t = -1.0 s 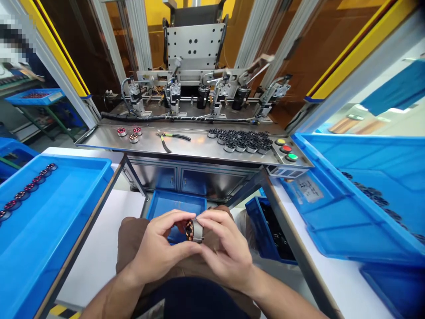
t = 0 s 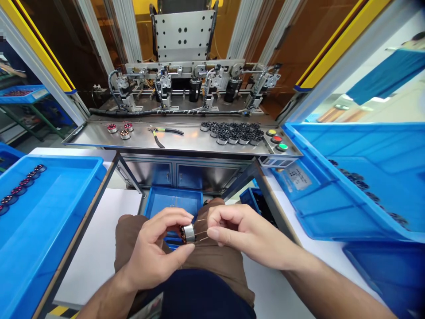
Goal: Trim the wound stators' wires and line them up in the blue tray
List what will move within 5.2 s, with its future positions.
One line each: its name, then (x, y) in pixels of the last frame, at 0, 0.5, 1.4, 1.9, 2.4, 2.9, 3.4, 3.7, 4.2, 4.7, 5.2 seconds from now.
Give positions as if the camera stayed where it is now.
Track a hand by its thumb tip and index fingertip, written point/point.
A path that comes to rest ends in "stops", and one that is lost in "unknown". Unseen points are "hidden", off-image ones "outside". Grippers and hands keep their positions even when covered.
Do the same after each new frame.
copper-wound stator: (188, 233) (170, 226) (138, 219) (162, 221) (165, 222) (164, 223) (166, 225) (168, 228) stops
green and black wire cutters: (161, 134) (161, 134) (192, 170) (194, 255) (193, 252) (191, 250) (192, 247) (191, 246) (194, 238) (200, 255) (195, 258)
left hand: (191, 245)/(194, 223) (172, 236)/(174, 218) (141, 227)/(139, 209) (167, 229)/(163, 209) (170, 230)/(166, 212) (164, 227)/(164, 217) (167, 231)/(167, 220) (167, 233)/(168, 223) (168, 240)/(167, 228) (168, 234)/(171, 220) (165, 238)/(162, 223)
right hand: (203, 233)/(217, 240) (190, 178)/(192, 173) (200, 169)/(182, 167) (193, 279)/(184, 238) (194, 267)/(182, 237) (195, 264)/(181, 234) (195, 257)/(180, 231) (194, 257)/(180, 227) (196, 251)/(185, 222) (217, 283)/(194, 236) (207, 290)/(187, 240)

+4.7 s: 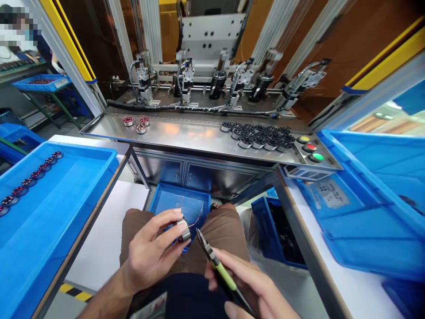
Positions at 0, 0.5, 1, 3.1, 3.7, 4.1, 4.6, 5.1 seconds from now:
copper-wound stator: (140, 128) (140, 128) (140, 128) (140, 128) (140, 128) (133, 127) (134, 179) (180, 235)
green and black wire cutters: (221, 270) (215, 272) (214, 269) (178, 142) (179, 130) (176, 130) (180, 129) (185, 132)
left hand: (182, 238)/(190, 226) (180, 243)/(182, 229) (176, 243)/(175, 227) (12, 248)/(3, 242) (131, 130)/(129, 125) (139, 127)/(132, 118) (145, 185)/(116, 157) (182, 248)/(159, 210)
right hand: (236, 302)/(216, 248) (225, 309)/(206, 250) (217, 298)/(198, 250) (178, 144)/(179, 143) (175, 134)/(174, 128) (174, 134)/(176, 129) (172, 139)/(173, 137) (221, 272)/(224, 268)

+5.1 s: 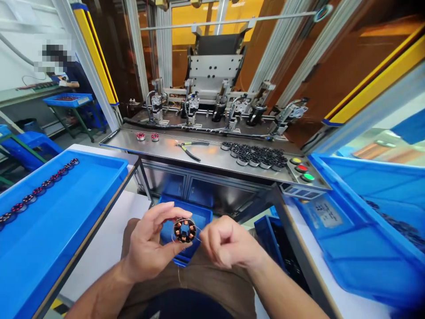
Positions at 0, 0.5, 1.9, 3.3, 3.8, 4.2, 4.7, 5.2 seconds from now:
copper-wound stator: (185, 230) (189, 234) (196, 236) (192, 241) (190, 241) (191, 239) (191, 244) (191, 244)
left hand: (186, 243)/(171, 205) (188, 243)/(180, 209) (198, 250)/(197, 221) (196, 250)/(197, 228) (197, 251)/(195, 226) (198, 248)/(196, 224) (194, 250)/(198, 227) (193, 251)/(198, 227)
right hand: (216, 257)/(220, 261) (189, 277)/(188, 271) (212, 236)/(216, 245) (206, 246)/(208, 227) (212, 232)/(209, 228) (208, 239)/(208, 246) (212, 245)/(208, 237) (209, 258)/(204, 252)

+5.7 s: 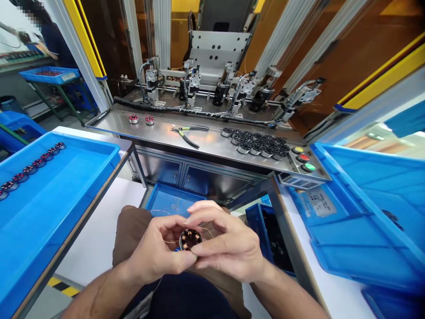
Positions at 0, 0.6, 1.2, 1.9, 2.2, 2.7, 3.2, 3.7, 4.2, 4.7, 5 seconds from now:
copper-wound stator: (190, 240) (196, 238) (196, 227) (196, 235) (197, 235) (199, 237) (194, 236) (198, 237) (199, 234) (196, 226) (200, 235)
left hand: (194, 260)/(202, 235) (205, 255)/(199, 228) (190, 232)/(201, 217) (177, 265)/(180, 233) (196, 242)/(198, 234) (204, 259)/(196, 223) (193, 250)/(195, 228) (197, 243)/(204, 231) (197, 243)/(202, 227) (190, 250)/(184, 218) (189, 215)/(209, 249)
right hand: (199, 270)/(192, 257) (214, 243)/(207, 245) (211, 230)/(207, 238) (210, 233)/(207, 241) (216, 243)/(209, 246) (210, 228)/(210, 245) (204, 224)/(205, 240) (216, 247)/(211, 249) (213, 244)/(209, 233) (212, 227)/(211, 231) (219, 240)/(213, 241)

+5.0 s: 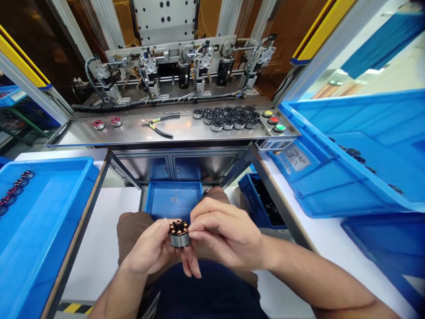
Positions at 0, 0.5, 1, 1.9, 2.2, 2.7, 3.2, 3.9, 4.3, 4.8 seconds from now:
copper-wound stator: (179, 233) (179, 226) (176, 231) (173, 213) (170, 212) (182, 219) (180, 220) (182, 225) (178, 227) (178, 239)
left hand: (167, 216)/(195, 243) (163, 209)/(196, 234) (155, 233)/(163, 208) (178, 227)/(169, 212) (171, 228)/(163, 211) (182, 245)/(165, 196) (186, 233)/(181, 207) (180, 230)/(189, 213) (174, 234)/(178, 209) (176, 247)/(184, 230)
right hand: (195, 234)/(190, 237) (197, 226)/(191, 231) (191, 215)/(190, 228) (194, 208)/(193, 221) (178, 230)/(185, 241) (179, 234)/(179, 210) (196, 229)/(195, 232) (194, 234)/(197, 226) (185, 237)/(197, 236) (198, 219)/(198, 218)

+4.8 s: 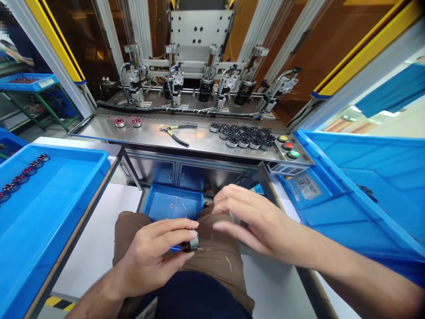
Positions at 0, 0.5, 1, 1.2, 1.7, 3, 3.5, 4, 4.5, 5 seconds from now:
copper-wound stator: (191, 243) (170, 234) (136, 216) (139, 215) (152, 219) (168, 222) (169, 224) (171, 229) stops
green and black wire cutters: (175, 133) (175, 133) (172, 135) (175, 134) (208, 219) (196, 254) (193, 251) (194, 247) (195, 242) (210, 245)
left hand: (186, 251)/(199, 235) (172, 244)/(175, 224) (143, 227)/(134, 205) (145, 225)/(137, 203) (158, 230)/(150, 207) (165, 227)/(167, 216) (167, 229)/(170, 221) (168, 233)/(170, 222) (171, 235)/(173, 225) (171, 237)/(173, 218)
right hand: (216, 227)/(214, 226) (202, 221)/(203, 230) (171, 144)/(172, 133) (173, 140)/(177, 137) (204, 241)/(196, 207) (198, 265)/(183, 234) (196, 262)/(183, 232) (196, 259)/(181, 228) (196, 252)/(184, 225) (212, 263)/(199, 228)

